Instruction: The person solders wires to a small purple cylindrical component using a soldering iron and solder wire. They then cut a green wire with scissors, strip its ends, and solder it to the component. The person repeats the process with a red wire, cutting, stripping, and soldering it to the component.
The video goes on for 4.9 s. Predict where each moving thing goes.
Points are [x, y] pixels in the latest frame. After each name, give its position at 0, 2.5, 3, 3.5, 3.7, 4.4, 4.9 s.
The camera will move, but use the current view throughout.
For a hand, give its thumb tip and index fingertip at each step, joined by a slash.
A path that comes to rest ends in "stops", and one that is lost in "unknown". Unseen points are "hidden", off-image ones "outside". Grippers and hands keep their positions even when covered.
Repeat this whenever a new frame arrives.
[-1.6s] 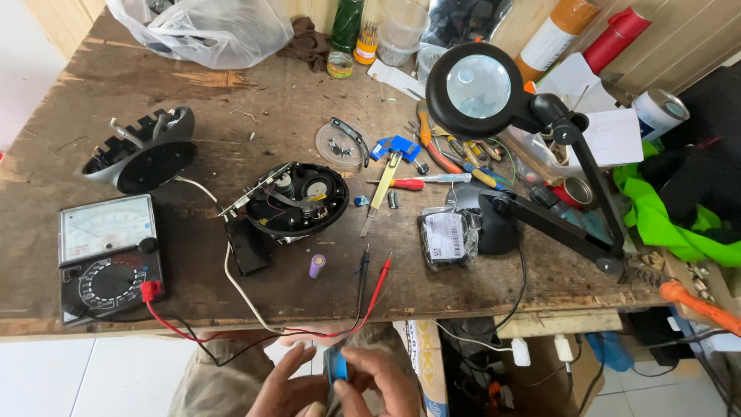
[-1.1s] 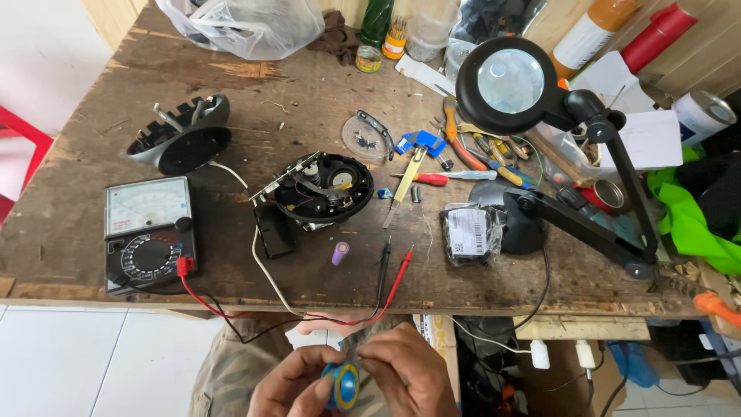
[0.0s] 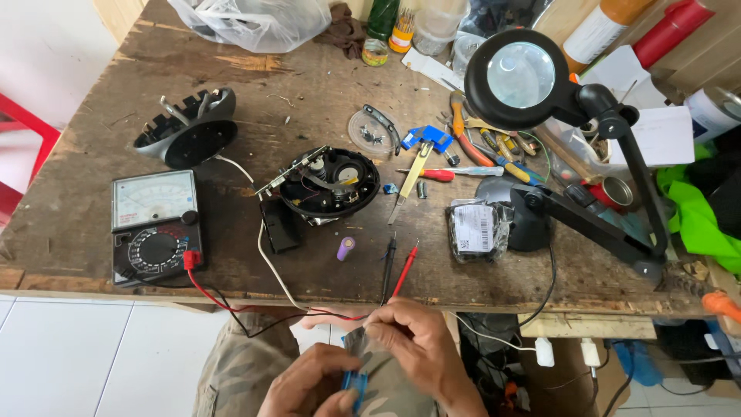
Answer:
blue solder wire spool: [354, 388] [315, 353] [300, 306] [304, 271] [309, 265] [315, 265] [320, 262]
orange soldering iron: [720, 305] [720, 305] outside [717, 387] [541, 346] [428, 293] [425, 291]
left hand: [357, 399]/[363, 374] [337, 360]/[333, 360] [328, 296]/[328, 309] [332, 263]/[330, 277] [338, 258]/[335, 274] [336, 261]/[334, 273] [337, 260]/[338, 269]
right hand: [370, 333]/[369, 338] [708, 327]/[725, 322] outside/[740, 305] [723, 378]/[699, 368] [529, 363]/[543, 337] [431, 297]/[427, 288] [428, 295]/[426, 284]

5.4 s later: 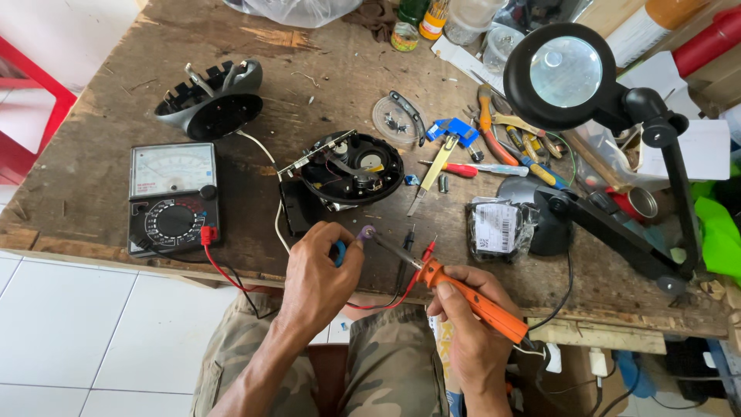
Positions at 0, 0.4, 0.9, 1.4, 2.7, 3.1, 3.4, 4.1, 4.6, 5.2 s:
orange soldering iron: [455, 288] [455, 289] [455, 290] [454, 290] [447, 295] [447, 296] [448, 296] [450, 295] [450, 295] [477, 297]
left hand: [357, 251]/[355, 262] [360, 251]/[357, 261] [358, 249]/[358, 259] [358, 245]/[358, 256] [360, 245]/[358, 251] [363, 258]/[358, 239] [373, 252]/[365, 236] [373, 252]/[365, 236] [373, 252]/[365, 235] [368, 255]/[362, 238]
right hand: [448, 292]/[447, 281] [447, 292]/[448, 280] [447, 293]/[447, 280] [446, 296]/[447, 281] [436, 308]/[440, 291] [437, 308]/[440, 292] [439, 307]/[441, 291] [441, 308]/[443, 292] [440, 307]/[442, 291] [469, 309]/[473, 293]

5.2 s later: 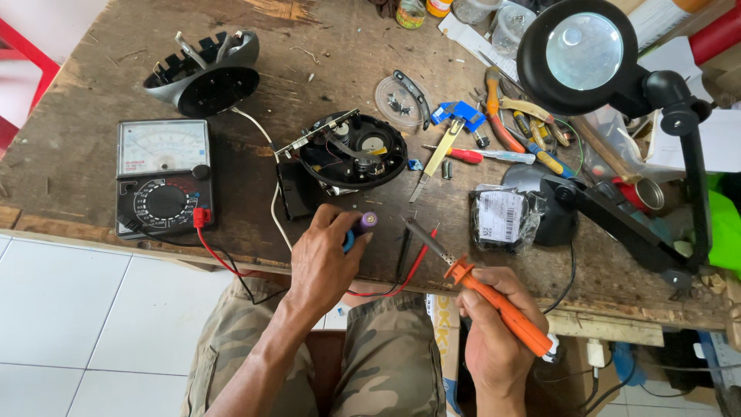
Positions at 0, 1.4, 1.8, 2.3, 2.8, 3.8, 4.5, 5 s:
blue solder wire spool: [348, 241] [350, 240] [352, 236] [334, 223] [338, 222] hidden [328, 225] [341, 200]
orange soldering iron: [480, 290] [463, 295] [461, 286] [462, 279] stops
left hand: [368, 244]/[362, 225] [372, 238]/[368, 225] [373, 234]/[369, 220] [360, 232]/[362, 229] [360, 235]/[355, 236] [349, 237]/[359, 232] [353, 241]/[349, 239] [360, 224]/[350, 230]
right hand: [471, 301]/[476, 285] [456, 309]/[458, 291] [454, 300]/[454, 283] [454, 292]/[452, 275] stops

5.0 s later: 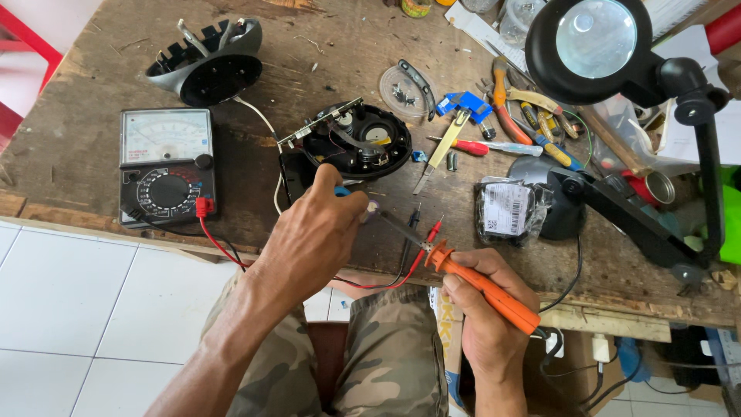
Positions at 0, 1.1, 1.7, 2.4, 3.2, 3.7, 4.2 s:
blue solder wire spool: [343, 192] [345, 200] [351, 216] [343, 223] [353, 212] [358, 210] [351, 225]
left hand: [362, 216]/[352, 222] [364, 216]/[359, 211] [379, 225]/[375, 207] [361, 228]/[356, 226] [371, 221]/[360, 219] [371, 216]/[361, 219] [377, 242]/[367, 208]

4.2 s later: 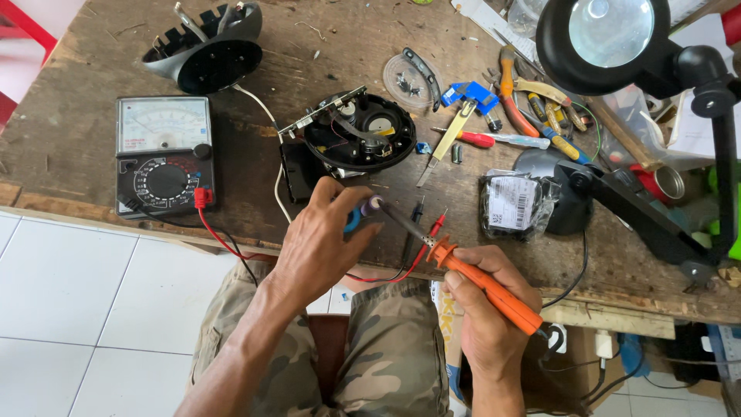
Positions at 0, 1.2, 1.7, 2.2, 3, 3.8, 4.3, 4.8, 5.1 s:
blue solder wire spool: [352, 218] [352, 221] [320, 226] [324, 224] [316, 231] [419, 233] [414, 228] stops
orange soldering iron: [463, 269] [470, 272] [611, 333] outside outside outside stops
purple cylindrical battery: [370, 206] [370, 207] [356, 212] [364, 204] stops
thin green wire: [600, 130] [600, 130] [600, 130] [600, 130] [600, 130] [600, 130] [598, 152] [601, 273] [502, 261]
left hand: [379, 236]/[369, 201] [374, 222]/[369, 205] [346, 232]/[340, 216] [346, 235]/[342, 206] [346, 232]/[326, 206] [425, 254]/[427, 213] [423, 251]/[427, 213] [429, 251]/[428, 209] [463, 302]/[456, 274]
right hand: [457, 283]/[458, 266] [467, 287]/[468, 269] [613, 345]/[605, 327] outside outside [605, 195]/[595, 180] [594, 232]/[593, 245] [593, 315]/[593, 310] [463, 320]/[459, 315]

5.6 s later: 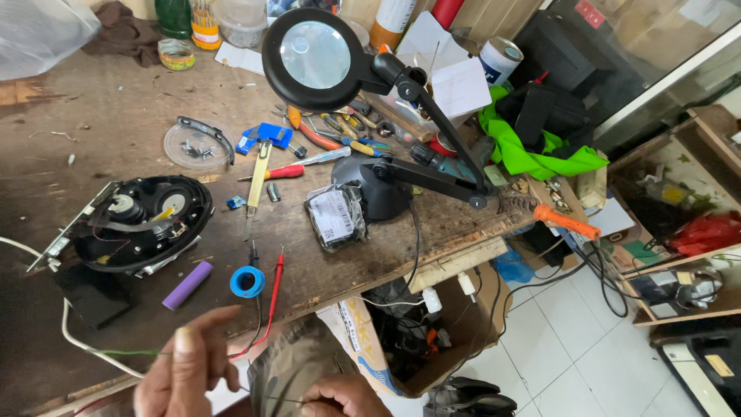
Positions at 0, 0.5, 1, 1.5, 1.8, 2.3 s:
thin green wire: [156, 353] outside outside [245, 367] [238, 355] [219, 370]
left hand: [185, 338]/[233, 319] [76, 400]/[117, 405] outside [120, 384]/[144, 354] [100, 389]/[120, 354] [223, 401]/[226, 382]
right hand: [302, 414]/outside outside [323, 402]/[327, 401] [337, 340]/[338, 340] [345, 327]/[339, 323] [240, 380]/[226, 376]

